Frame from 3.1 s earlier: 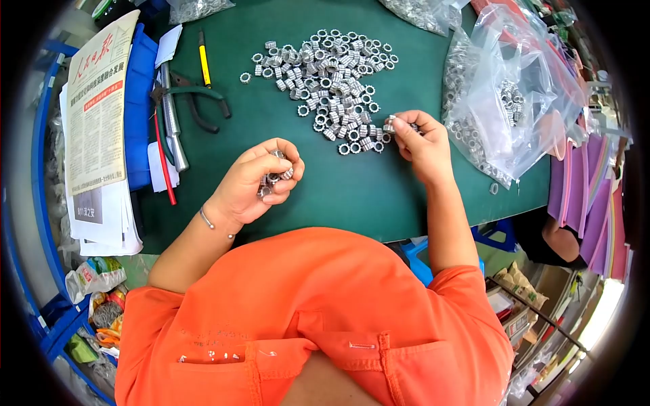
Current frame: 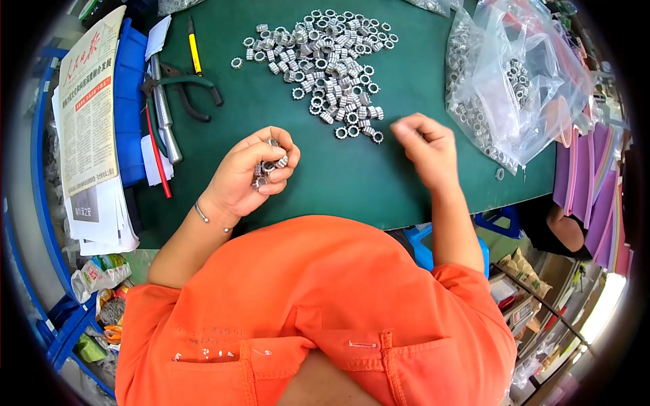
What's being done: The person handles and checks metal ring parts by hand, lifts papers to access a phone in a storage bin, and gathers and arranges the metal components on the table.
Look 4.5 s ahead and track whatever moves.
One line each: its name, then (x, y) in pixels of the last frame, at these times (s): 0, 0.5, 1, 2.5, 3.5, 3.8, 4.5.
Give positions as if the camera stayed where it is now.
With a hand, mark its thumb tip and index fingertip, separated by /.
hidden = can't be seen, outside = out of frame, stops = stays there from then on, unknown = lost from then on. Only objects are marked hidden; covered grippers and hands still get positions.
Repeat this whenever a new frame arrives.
handful of ribbed metal rings: hidden (408, 139) (411, 144) (388, 134) (390, 108) (401, 117) (413, 96)
right hand: (401, 132)/(399, 126) (416, 131)/(405, 124) (418, 133)/(409, 128) (366, 126)/(365, 130) (391, 88)/(383, 79) (405, 90)/(387, 87) (407, 74)/(394, 72)

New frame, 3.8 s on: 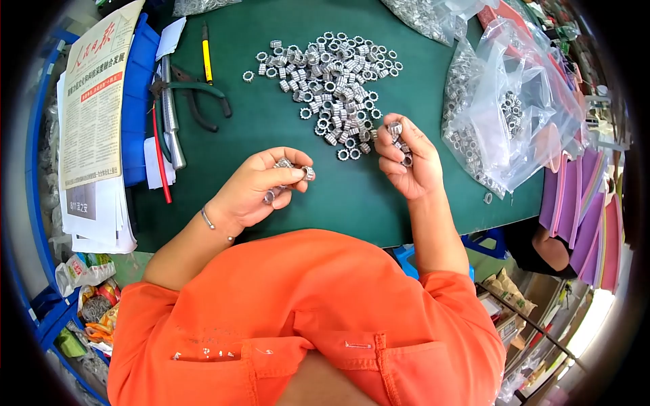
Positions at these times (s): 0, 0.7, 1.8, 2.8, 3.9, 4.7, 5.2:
handful of ribbed metal rings: (285, 177) (281, 176) (283, 178) (280, 167) (284, 170) (282, 177) (291, 163)
handful of ribbed metal rings: (401, 144) (413, 125) (406, 116) hidden (338, 160) (359, 164) hidden
left hand: (298, 170)/(306, 164) (293, 170)/(304, 164) (294, 172)/(304, 165) (294, 164)/(301, 152) (291, 140)/(308, 149) (295, 147)/(310, 159) (265, 119)/(319, 130)
right hand: (407, 119)/(391, 115) (410, 103)/(398, 101) (389, 92)/(383, 86) (333, 102)/(338, 93) (307, 159)/(311, 145) (366, 132)/(341, 135) (531, 96)/(533, 91)

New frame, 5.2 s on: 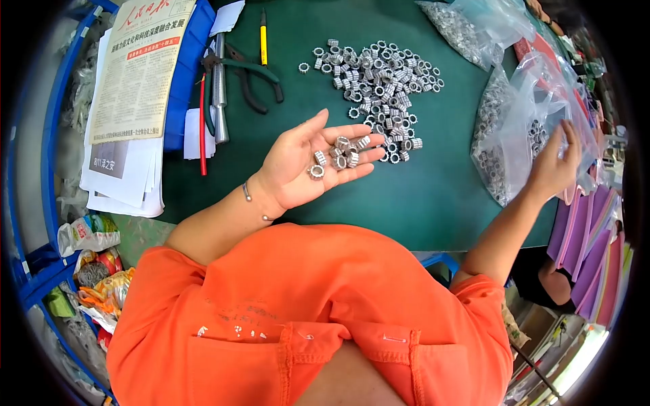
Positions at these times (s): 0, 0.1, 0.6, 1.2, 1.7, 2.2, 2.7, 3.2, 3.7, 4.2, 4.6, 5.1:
handful of ribbed metal rings: (340, 154) (342, 155) (338, 153) (338, 151) (320, 149) (306, 123) (315, 134) (326, 151) (324, 148) (328, 152) (325, 151) (332, 158)
ribbed metal ring: (363, 142) (365, 142) (393, 145) (393, 152) (404, 70) hidden hidden hidden hidden hidden hidden hidden
left hand: (323, 108)/(369, 128) (325, 107)/(372, 129) (318, 102)/(370, 125) (317, 101)/(369, 122) (330, 135)/(340, 124) (291, 94)/(323, 83) (316, 109)/(336, 99) (352, 145)/(358, 147) (353, 157)/(353, 143) (356, 161)/(359, 151) (334, 151)/(350, 129) (326, 160)/(358, 131)
right hand: (555, 127)/(557, 122) (488, 130)/(491, 116) (399, 146)/(392, 131) (401, 149)/(390, 141) (416, 65)/(408, 58) (368, 89)/(367, 79) (360, 145)/(366, 129) (363, 155)/(367, 138) (362, 161)/(365, 146) (361, 162)/(367, 151) (375, 155)/(371, 145) (354, 157)/(353, 145)

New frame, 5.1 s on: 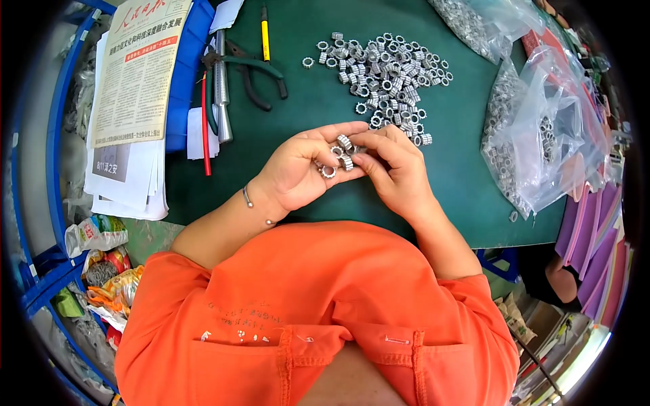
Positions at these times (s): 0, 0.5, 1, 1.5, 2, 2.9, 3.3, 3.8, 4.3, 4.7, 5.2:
handful of ribbed metal rings: (339, 156) (340, 158) (340, 159) (329, 171) (331, 176) (338, 162) (335, 155) (335, 159) (346, 149) (335, 167) (336, 148)
handful of ribbed metal rings: hidden (386, 147) (403, 147) (393, 155) (398, 164) (390, 154) (394, 159) (404, 154) (402, 154) (398, 159) (411, 173)
left hand: (333, 159)/(366, 128) (346, 137)/(359, 135) (347, 139)/(358, 137) (352, 136)/(362, 137) (359, 146)/(365, 151) (343, 146)/(363, 128) (346, 134)/(352, 134) (350, 133)/(362, 130) (351, 141)/(359, 136) (349, 140)/(362, 144) (340, 153)/(355, 123)
right hand: (361, 155)/(360, 143) (397, 143)/(385, 132) (384, 151)/(382, 136) (368, 162)/(379, 150) (364, 163)/(379, 152) (369, 158)/(368, 141) (392, 147)/(378, 135) (387, 160)/(386, 146) (395, 156)/(396, 146) (373, 159)/(369, 145) (407, 158)/(394, 156)

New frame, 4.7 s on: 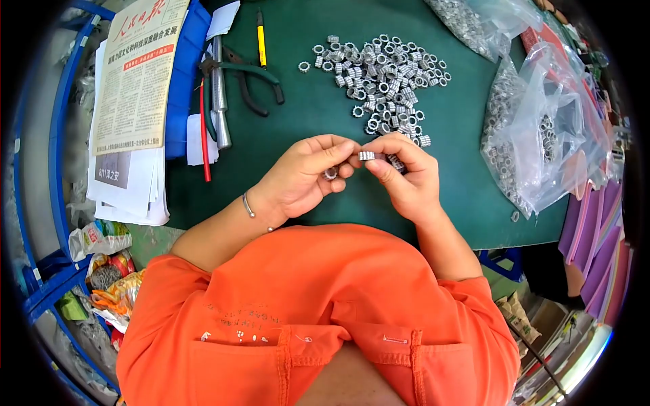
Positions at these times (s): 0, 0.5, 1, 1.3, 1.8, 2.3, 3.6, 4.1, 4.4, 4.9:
handful of ribbed metal rings: (331, 172) (332, 153) (337, 156) (339, 157) (344, 160) hidden hidden hidden hidden hidden
handful of ribbed metal rings: (394, 162) (407, 177) (393, 163) (392, 167) (415, 164) (385, 173) (442, 171) (499, 166) (460, 170) (458, 155)
left hand: (345, 145)/(358, 148) (336, 157)/(351, 127) (345, 149)/(354, 135) (351, 150)/(358, 147) (342, 165)/(360, 133) (347, 156)/(357, 111) (367, 147)/(363, 109) (378, 83)/(351, 40) (386, 139)/(384, 71) (377, 148)/(381, 105)
right hand: (369, 163)/(365, 149) (403, 162)/(390, 160) (363, 160)/(366, 149) (364, 162)/(371, 145) (403, 144)/(401, 136) (361, 170)/(366, 161) (433, 159)/(435, 151) (488, 156)/(497, 149) (442, 163)/(450, 156) (439, 147)/(439, 139)

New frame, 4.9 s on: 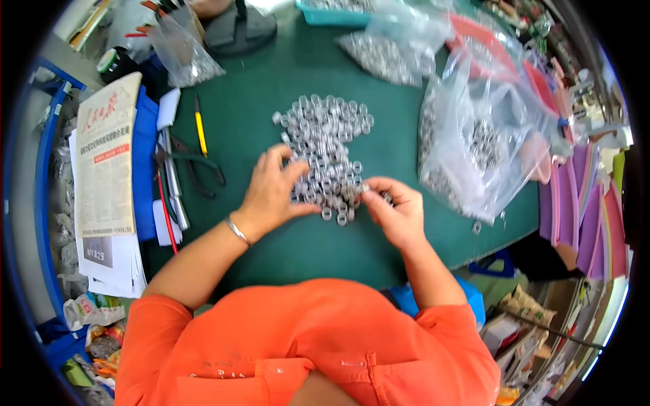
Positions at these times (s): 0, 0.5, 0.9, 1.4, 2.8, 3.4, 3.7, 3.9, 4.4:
ribbed metal ring: hidden hidden (365, 188) (369, 195) (372, 212) (376, 213) hidden hidden hidden
left hand: (311, 208)/(304, 171) (309, 204)/(297, 171) stops
right hand: (363, 195)/(362, 187) (399, 4)/(390, 7) (512, 119)/(512, 114) (371, 200)/(370, 186) (373, 218)/(381, 193) (384, 212)/(381, 205) (500, 163)/(506, 158) (449, 168)/(450, 162) (368, 195)/(365, 187)

